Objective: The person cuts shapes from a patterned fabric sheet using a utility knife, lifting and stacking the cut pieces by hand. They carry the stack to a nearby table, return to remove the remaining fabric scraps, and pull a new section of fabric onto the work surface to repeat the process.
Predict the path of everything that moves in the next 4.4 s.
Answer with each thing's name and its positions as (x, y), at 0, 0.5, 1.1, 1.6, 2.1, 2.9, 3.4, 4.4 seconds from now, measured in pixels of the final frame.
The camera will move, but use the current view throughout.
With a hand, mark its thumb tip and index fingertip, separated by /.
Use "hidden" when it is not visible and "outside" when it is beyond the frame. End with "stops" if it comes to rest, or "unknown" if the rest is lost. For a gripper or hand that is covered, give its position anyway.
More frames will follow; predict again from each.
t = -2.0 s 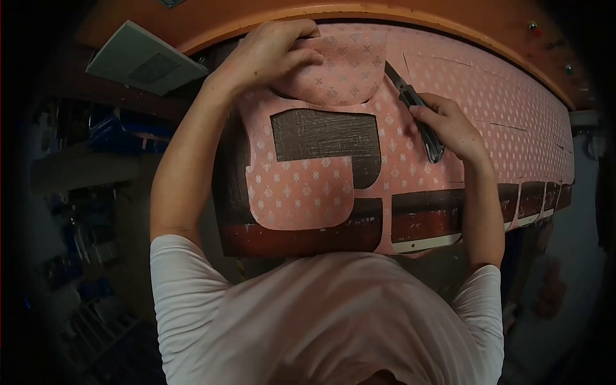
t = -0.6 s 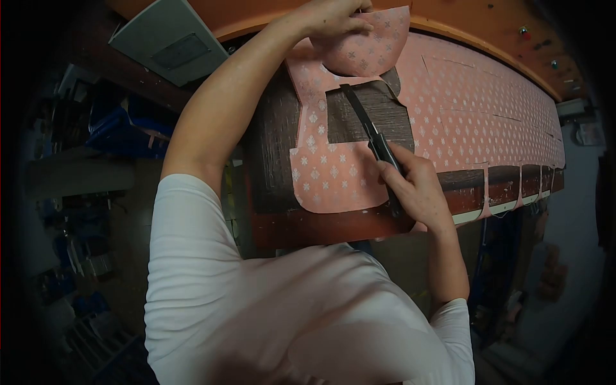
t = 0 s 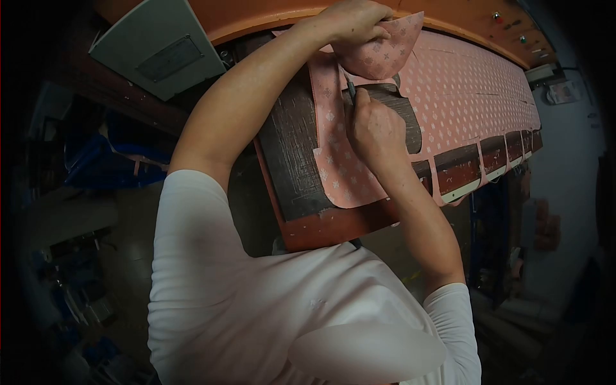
utility knife: (352, 93) (357, 97) (365, 100) (417, 143) (404, 122) (342, 105) (353, 140) (493, 156)
right hand: (364, 110)/(363, 108) (367, 109)/(369, 110) (376, 117)/(377, 112) (417, 147)/(406, 150) (407, 114)/(396, 119) (344, 95)/(337, 107) (358, 143)/(349, 148) (494, 160)/(487, 153)

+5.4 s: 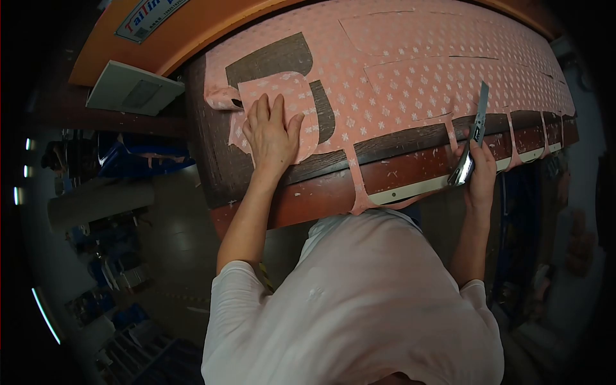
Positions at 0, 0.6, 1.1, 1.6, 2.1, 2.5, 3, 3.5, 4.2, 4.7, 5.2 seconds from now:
utility knife: (475, 135) (499, 91) (503, 100) (508, 96) (496, 123) (497, 134) (496, 115) (492, 111) (509, 101) (508, 87) (457, 64)
pink patterned fabric piece: (279, 116) (375, 85) (375, 85) (375, 85) (375, 85) (375, 85) (375, 85) hidden hidden hidden hidden
pink patterned fabric piece: (409, 89) (425, 86) (450, 81) (458, 80) (470, 77) (479, 80) (390, 25) (276, 121) (290, 102) hidden hidden
pink patterned fabric piece: (385, 34) (385, 34) (385, 34) (385, 34) (385, 34) (385, 34) (385, 34) (385, 34) (393, 31) (411, 15) (439, 11)
left hand: (301, 117)/(279, 98) (416, 81)/(402, 63) (446, 67)/(439, 57) (455, 69)/(447, 58) (462, 65)/(456, 56) (468, 67)/(465, 58) outside (272, 130)/(244, 139) (396, 28)/(377, 11) (402, 8)/outside (427, 5)/outside
right hand: (474, 141)/(465, 132) (501, 97)/(490, 90) (509, 111)/(503, 111) (515, 104)/(510, 107) (500, 122)/(494, 129) (498, 133)/(489, 140) (505, 123)/(491, 125) (500, 120)/(485, 119) (514, 111)/(501, 104) (513, 98)/(503, 93) (461, 60)/(449, 66)

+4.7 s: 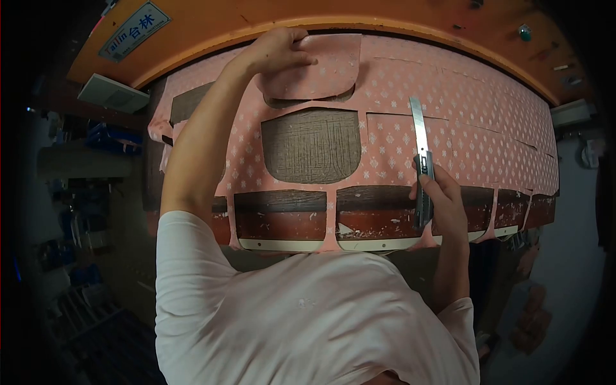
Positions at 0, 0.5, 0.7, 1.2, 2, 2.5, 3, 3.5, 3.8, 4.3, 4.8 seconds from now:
utility knife: (424, 162) (343, 131) (312, 150) (380, 168) (396, 192) (456, 176) (493, 172) (486, 179) (475, 197) (466, 216) (442, 222)
pink patterned fabric piece: (312, 69) (298, 73) (293, 68) (195, 155) (184, 160) (295, 149) (317, 141) stops
pink patterned fabric piece: (406, 148) (406, 148) (406, 148) (406, 148) (406, 148) (406, 148) (420, 149) (441, 148) (442, 150) (438, 152) (425, 150)
left hand: (309, 60)/(291, 50) (300, 64)/(292, 55) (292, 57)/(283, 45) (187, 158)/(174, 155) (181, 151)/(164, 140) (271, 131)/(253, 117) (416, 137)/(411, 115) (443, 140)/(436, 123) stops
right hand: (423, 177)/(414, 167) (347, 127)/(334, 133) (317, 145)/(306, 152) (383, 171)/(368, 168) (398, 201)/(386, 189) (457, 187)/(444, 176) (494, 180)/(484, 172) (488, 189)/(480, 187) (479, 202)/(470, 204) (468, 219)/(454, 217) (445, 222)/(430, 219)

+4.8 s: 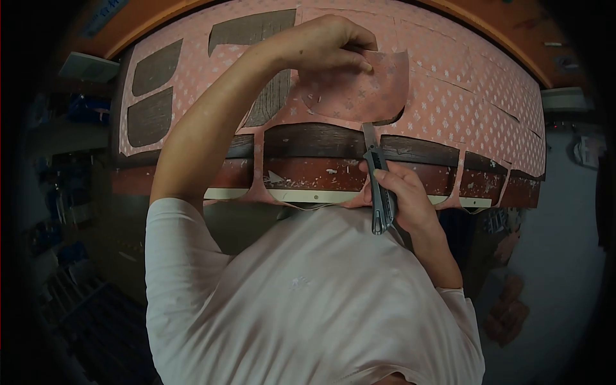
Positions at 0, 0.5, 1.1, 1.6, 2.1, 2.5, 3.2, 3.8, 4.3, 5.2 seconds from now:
utility knife: (376, 170) (354, 170) (311, 158) (269, 139) (255, 97) (332, 118) (428, 115) (452, 98) (419, 76) (386, 75)
pink patterned fabric piece: (353, 88) (355, 88) (351, 76) (349, 69) (357, 53) (225, 92) (239, 101) stops
pink patterned fabric piece: (361, 28) (361, 28) (361, 28) (361, 28) (361, 28) (361, 28) (351, 31) (364, 12) (362, 13) (356, 16)
left hand: (367, 69)/(363, 59) (368, 74)/(365, 61) (361, 62)/(358, 49) (360, 53)/(355, 40) (363, 36)/(369, 21) (204, 82)/(198, 62) (346, 32)/(340, 14) (372, 1)/outside outside (361, 5)/outside
right hand: (379, 170)/(362, 167) (354, 170)/(343, 165) (313, 159)/(300, 155) (280, 133)/(261, 131) (267, 93)/(249, 94) (334, 120)/(319, 115) (428, 119)/(415, 112) (453, 110)/(444, 104) (421, 70)/(411, 78) (386, 69)/(376, 79)

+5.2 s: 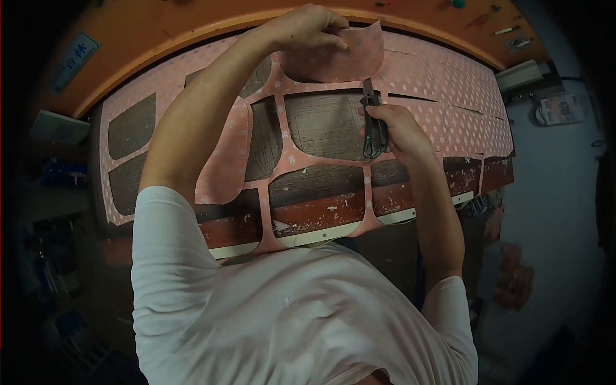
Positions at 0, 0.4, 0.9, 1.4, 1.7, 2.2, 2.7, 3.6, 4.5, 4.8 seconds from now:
utility knife: (372, 113) (361, 115) (341, 122) (332, 122) (325, 148) (294, 93) (301, 112) (437, 185) (491, 217) (484, 179)
pink patterned fabric piece: (333, 56) hidden hidden hidden hidden hidden (344, 27) (218, 151) (224, 144) (224, 144)
pink patterned fabric piece: (424, 127) (424, 127) (424, 127) (424, 127) (424, 127) (424, 127) (424, 127) (424, 127) (424, 124) (441, 124)
right hand: (372, 107)/(362, 117) (362, 108)/(351, 117) (340, 117)/(329, 123) (334, 118)/(319, 124) (326, 153)/(315, 155) (300, 110)/(306, 109) (303, 122)/(314, 121) (435, 197)/(430, 197) (489, 225)/(483, 216) (484, 189)/(477, 187)

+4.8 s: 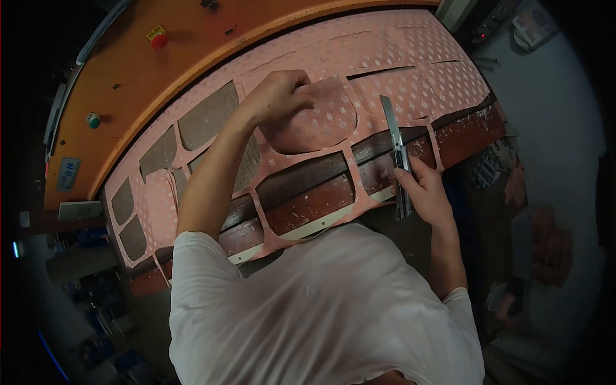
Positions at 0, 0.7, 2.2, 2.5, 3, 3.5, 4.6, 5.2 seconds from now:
utility knife: (399, 156) (381, 103) (349, 181) (345, 188) (318, 191) (295, 182) (355, 159) (377, 148)
pink patterned fabric piece: (309, 117) (324, 113) (304, 127) (306, 127) (299, 123) (306, 121) (317, 123) (186, 154)
left hand: (309, 102)/(305, 88) (318, 106)/(308, 97) (296, 112)/(295, 99) (302, 108)/(302, 94) (307, 93)/(306, 80) (312, 95)/(309, 82) (327, 99)/(328, 88) (170, 144)/(170, 137)
right hand: (399, 171)/(395, 170) (387, 108)/(392, 107) (353, 175)/(339, 182) (346, 185)/(336, 189) (330, 208)/(331, 202) (306, 193)/(312, 189) (371, 167)/(371, 155) (380, 167)/(381, 153)

